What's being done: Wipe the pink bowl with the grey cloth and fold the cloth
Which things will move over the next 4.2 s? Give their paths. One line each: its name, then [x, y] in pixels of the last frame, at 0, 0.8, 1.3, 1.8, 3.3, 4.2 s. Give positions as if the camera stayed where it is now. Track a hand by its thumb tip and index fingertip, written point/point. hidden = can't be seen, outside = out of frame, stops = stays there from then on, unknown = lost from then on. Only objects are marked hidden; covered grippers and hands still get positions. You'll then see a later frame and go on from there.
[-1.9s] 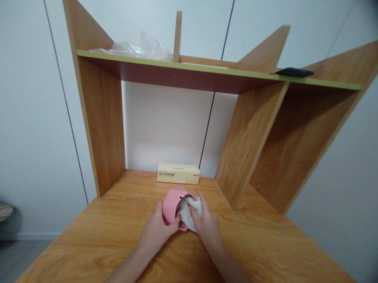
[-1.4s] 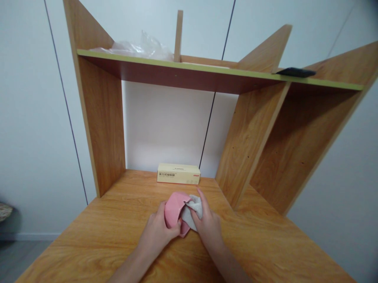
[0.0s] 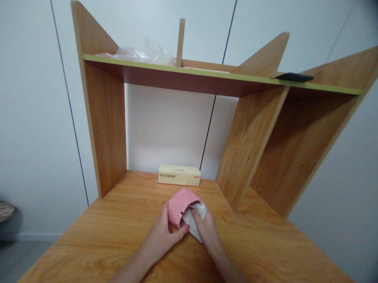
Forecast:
pink faceted bowl: [182, 208] [182, 216] [182, 218] [182, 212] [182, 214] [182, 219]
left hand: [185, 226]/[176, 203] [184, 228]/[175, 206] [183, 227]/[178, 207] [185, 226]/[173, 198] [184, 229]/[175, 209] [182, 229]/[179, 211]

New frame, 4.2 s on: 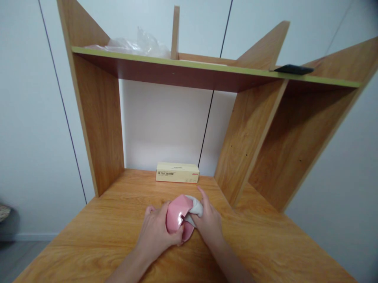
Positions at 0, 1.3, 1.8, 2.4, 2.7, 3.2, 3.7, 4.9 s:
pink faceted bowl: [180, 216] [176, 216] [179, 217] [178, 208] [176, 211] [179, 218] [178, 208] [178, 210]
grey cloth: [194, 210] [189, 217] [193, 215] [191, 216] [190, 215] [192, 215] [190, 217] [190, 218]
left hand: [180, 226]/[176, 209] [176, 220]/[172, 202] [181, 227]/[176, 203] [178, 223]/[170, 201] [175, 221]/[169, 203] [176, 226]/[174, 203] [180, 222]/[173, 201] [181, 222]/[169, 196]

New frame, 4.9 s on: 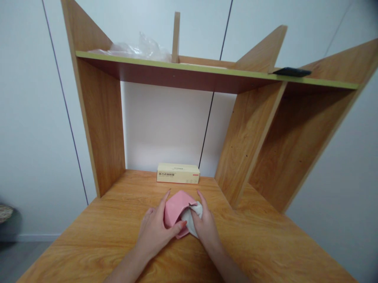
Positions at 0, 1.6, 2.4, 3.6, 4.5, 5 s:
pink faceted bowl: [179, 211] hidden [178, 215] [162, 200] [166, 203] [171, 207]
grey cloth: [191, 219] [193, 220] [193, 214] [205, 234] [181, 260] [181, 260]
right hand: [193, 209]/[197, 192] [195, 209]/[198, 192] [195, 207]/[198, 189] [222, 226]/[215, 222] [190, 205]/[188, 207] [191, 208]/[189, 213]

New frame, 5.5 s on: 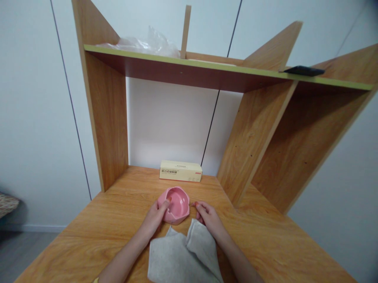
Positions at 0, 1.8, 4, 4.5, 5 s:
pink faceted bowl: [175, 204] [210, 202] stops
grey cloth: [184, 255] [184, 255] [217, 270] [221, 266] [222, 257]
left hand: [170, 199]/[170, 204] [178, 209]/[180, 212] [183, 248]/[184, 238] [193, 281]/[194, 261] [179, 254]/[188, 234]
right hand: [195, 204]/[192, 208] [220, 201]/[218, 202] unknown

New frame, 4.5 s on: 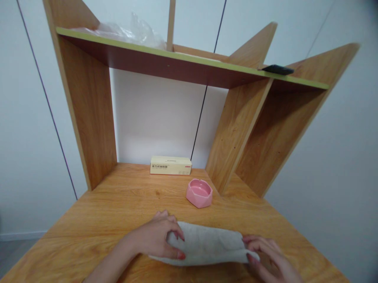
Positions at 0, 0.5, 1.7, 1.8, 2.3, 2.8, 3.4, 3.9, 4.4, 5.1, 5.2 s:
grey cloth: [207, 244] [208, 238] [201, 232] [200, 231] [217, 249] [216, 252] [174, 243] [197, 243] [213, 217] stops
left hand: [182, 261]/[184, 244] [170, 240]/[178, 221] [192, 237]/[199, 232] [187, 232]/[192, 222] [182, 245]/[188, 238] [197, 280]/[212, 274] [165, 201]/[167, 205] [166, 210]/[170, 208] [162, 204]/[166, 204] [157, 210]/[166, 198] [157, 211]/[166, 198]

